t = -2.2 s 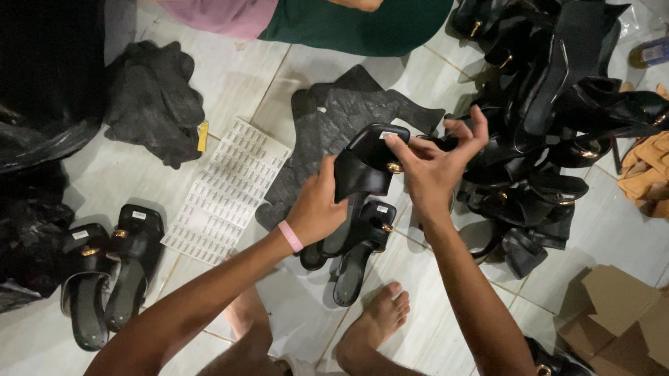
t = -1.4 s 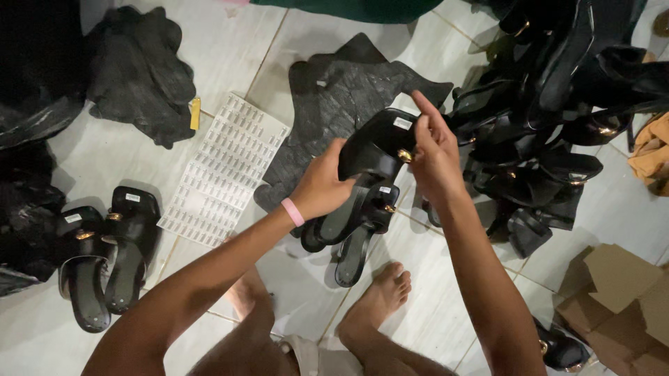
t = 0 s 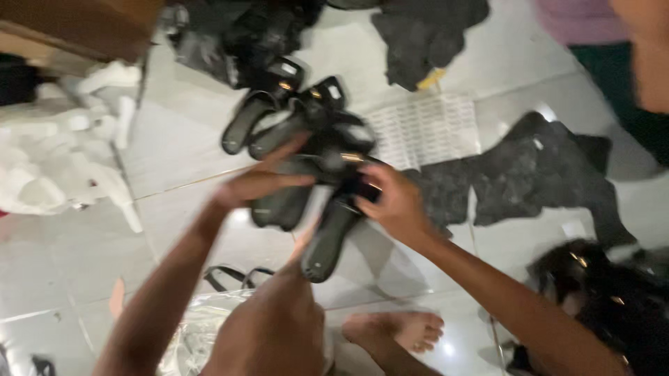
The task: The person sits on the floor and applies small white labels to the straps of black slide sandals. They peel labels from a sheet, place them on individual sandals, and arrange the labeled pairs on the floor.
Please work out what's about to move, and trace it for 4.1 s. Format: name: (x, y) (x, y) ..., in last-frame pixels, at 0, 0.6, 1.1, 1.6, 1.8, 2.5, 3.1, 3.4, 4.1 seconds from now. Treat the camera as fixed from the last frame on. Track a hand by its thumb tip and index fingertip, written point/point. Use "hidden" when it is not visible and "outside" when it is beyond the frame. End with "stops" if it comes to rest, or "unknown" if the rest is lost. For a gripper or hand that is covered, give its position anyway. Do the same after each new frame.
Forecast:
black slide sandal with gold ornament: (308, 172) (249, 201) (249, 201) (249, 201) (249, 201) (249, 201) (249, 201) (249, 201) hidden
black slide sandal with gold ornament: (337, 225) (290, 220) (297, 218) stops
black slide sandal with gold ornament: hidden (544, 291) (544, 291) (536, 290) (487, 297) (500, 259) (502, 263) (500, 263) (516, 265)
black slide sandal with gold ornament: hidden hidden outside outside outside (503, 310) stops
black slide sandal with gold ornament: hidden hidden outside outside outside outside outside outside (496, 374)
left hand: (309, 186)/(311, 139) (339, 233)/(339, 199) (419, 260)/(430, 224) (503, 332)/(526, 293) (446, 312)/(472, 302) (469, 280)/(467, 255) (494, 259)/(532, 252) (506, 263)/(528, 251) (444, 313)/(483, 338)
right hand: (356, 199)/(365, 167) (297, 241)/(288, 221) outside outside outside (476, 356)/(498, 363) outside outside outside/(422, 366)

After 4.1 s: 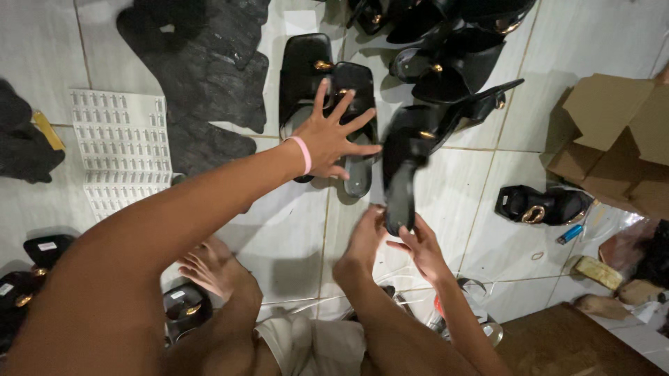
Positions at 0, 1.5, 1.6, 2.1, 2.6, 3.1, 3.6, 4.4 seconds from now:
black slide sandal with gold ornament: (303, 96) (322, 119) stops
black slide sandal with gold ornament: (354, 123) (379, 150) stops
black slide sandal with gold ornament: (406, 165) (385, 148) stops
black slide sandal with gold ornament: (470, 110) (464, 150) (462, 151) (451, 153) (499, 143) (557, 118) (651, 113) (651, 113)
black slide sandal with gold ornament: (460, 71) (460, 71) (460, 71) (460, 71) (460, 71) (473, 76) (456, 136) (479, 148)
left hand: (342, 183)/(378, 154) (424, 163)/(417, 147) (421, 165)/(416, 150) (387, 142)/(387, 125) (374, 115)/(365, 100) (431, 114)/(452, 90) (397, 138)/(407, 139) (341, 75)/(347, 68)
right hand: (404, 226)/(400, 209) (450, 178)/(456, 168) (452, 178)/(457, 165) (437, 186)/(434, 169) (444, 185)/(459, 167) (498, 147)/(519, 140) (478, 185)/(471, 173) (466, 161)/(461, 166)

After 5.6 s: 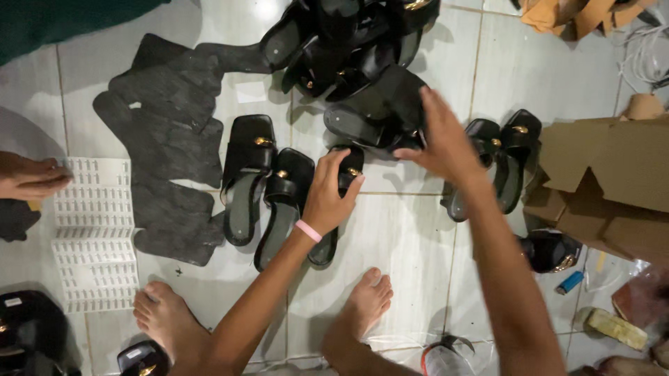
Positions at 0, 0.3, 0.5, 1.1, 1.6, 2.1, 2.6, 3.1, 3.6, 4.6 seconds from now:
black slide sandal with gold ornament: (334, 204) (334, 204) (320, 212) stops
black slide sandal with gold ornament: (395, 99) (415, 104) (486, 104) (436, 201) (450, 187) (458, 169) (451, 169) stops
black slide sandal with gold ornament: (366, 129) (366, 129) (366, 129) (366, 129) (366, 129) (388, 124) (415, 145) (415, 145) (415, 145) hidden
black slide sandal with gold ornament: hidden hidden hidden hidden hidden (413, 7) (413, 7) (419, 32) (415, 97) (405, 159)
black slide sandal with gold ornament: hidden hidden hidden hidden hidden (292, 36) (292, 36) (308, 42) (246, 72) (287, 103)
left hand: (360, 179)/(347, 151) (353, 185)/(346, 163) (338, 181)/(332, 162) (335, 207)/(327, 162) (328, 217)/(324, 171) (369, 165)/(361, 129) (370, 125)/(352, 97) (308, 34)/(297, 10) (225, 86)/(256, 79) (315, 196)/(292, 150)
right hand: (402, 148)/(432, 82) (420, 132)/(441, 86) (466, 126)/(470, 124) (446, 214)/(420, 205) (454, 191)/(447, 190) (455, 180)/(454, 174) (429, 89)/(474, 50) (430, 21)/(433, 1) (422, 111)/(429, 93) (418, 169)/(424, 156)

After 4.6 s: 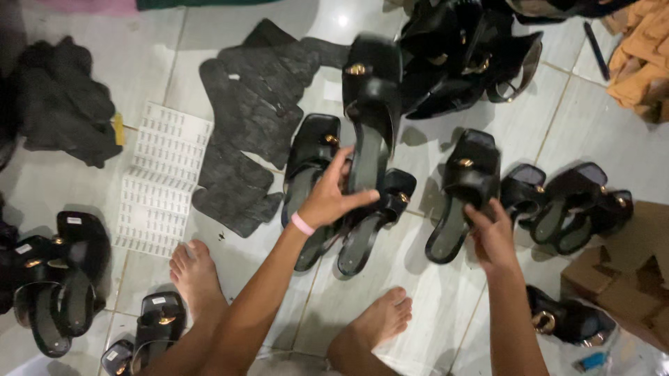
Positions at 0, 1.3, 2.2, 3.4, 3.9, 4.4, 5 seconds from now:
black slide sandal with gold ornament: (463, 194) hidden hidden (480, 160) stops
black slide sandal with gold ornament: (370, 113) (394, 233) stops
small white label: hidden hidden hidden hidden (104, 215) (314, 134) (325, 127)
left hand: (375, 206)/(363, 157) (113, 208)/(92, 193) (134, 202)/(132, 185) (121, 212)/(107, 189) (112, 213)/(115, 210) (313, 124)/(318, 123) (311, 129)/(306, 106)
right hand: (473, 207)/(480, 197) (336, 186)/(316, 171) (107, 210)/(78, 192) (148, 197)/(135, 170) (381, 176)/(375, 151) (346, 144)/(349, 130) (326, 127)/(331, 123)

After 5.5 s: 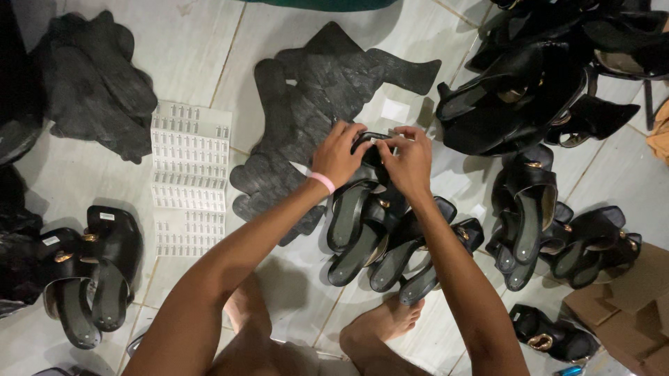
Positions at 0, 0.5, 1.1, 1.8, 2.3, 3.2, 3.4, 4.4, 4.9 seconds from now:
small white label: hidden hidden hidden (409, 151) (424, 165) hidden hidden (401, 196) (395, 194)
left hand: (372, 141)/(368, 125) (378, 136)/(368, 127) (373, 135)/(370, 128) (385, 140)/(368, 129) (413, 167)/(413, 159) (389, 182)/(390, 177) (393, 188)/(392, 183) (362, 222)/(385, 202) (361, 222)/(381, 202)
right hand: (377, 141)/(380, 139) (377, 142)/(383, 140) (377, 144)/(388, 145) (416, 171)/(434, 141) (418, 202)/(435, 156) (423, 196)/(451, 174) (408, 198)/(428, 179) (407, 195)/(426, 186) (400, 194)/(424, 186)

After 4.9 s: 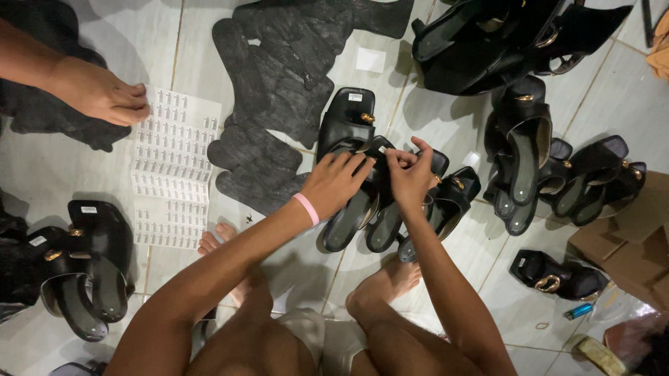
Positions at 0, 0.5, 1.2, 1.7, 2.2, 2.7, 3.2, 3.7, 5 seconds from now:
sheet of white labels: (175, 169) (175, 169) (175, 169) (175, 169) (175, 169) (175, 169) (175, 169) (175, 169) (151, 180)
small yellow strip: hidden hidden (124, 108) (124, 108) (124, 104) (125, 99) (146, 110) (146, 110) hidden
left hand: (351, 183)/(369, 158) (352, 182)/(369, 159) (354, 183)/(368, 163) (248, 130)/(235, 118) (180, 110)/(102, 79) (178, 120)/(117, 72) (190, 123)/(106, 89) (184, 126)/(120, 89) (143, 112)/(113, 73)
right hand: (389, 150)/(414, 138) (387, 149)/(412, 138) (381, 145)/(407, 129) (398, 131)/(407, 118) (275, 121)/(256, 107) (270, 327)/(250, 307) (272, 283)/(259, 276) (225, 206)/(218, 200) (139, 112)/(115, 93)

